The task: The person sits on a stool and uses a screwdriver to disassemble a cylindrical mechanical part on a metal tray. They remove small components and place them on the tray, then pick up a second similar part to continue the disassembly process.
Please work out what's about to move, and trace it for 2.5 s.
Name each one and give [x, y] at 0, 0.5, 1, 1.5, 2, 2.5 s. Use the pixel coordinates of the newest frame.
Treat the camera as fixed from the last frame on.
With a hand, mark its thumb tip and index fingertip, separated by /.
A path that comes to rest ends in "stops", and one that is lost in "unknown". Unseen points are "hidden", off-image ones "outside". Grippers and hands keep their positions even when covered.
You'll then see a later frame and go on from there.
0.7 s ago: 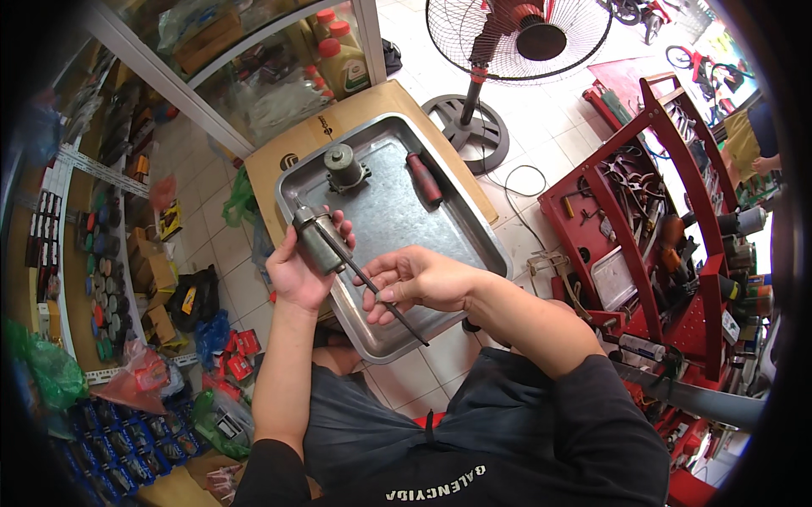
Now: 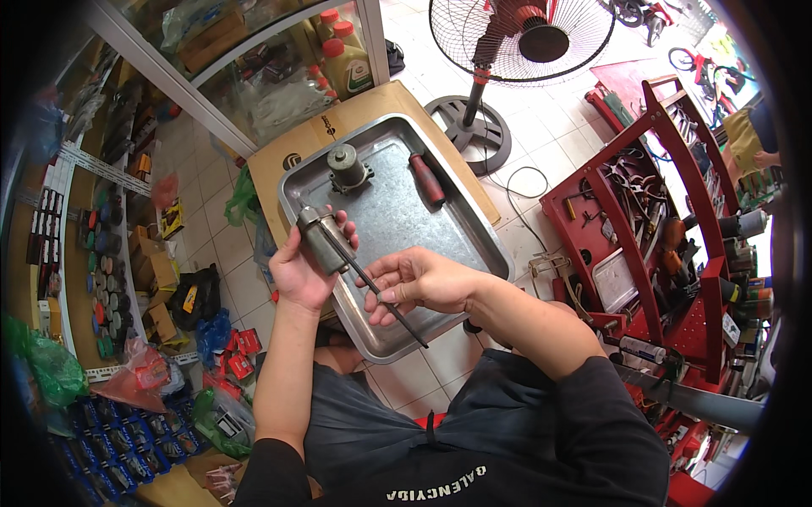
cylindrical metal starter motor: [322, 242] [334, 239] [341, 244] stops
left hand: [289, 225]/[327, 207] [299, 225]/[336, 210] [308, 225]/[342, 215] stops

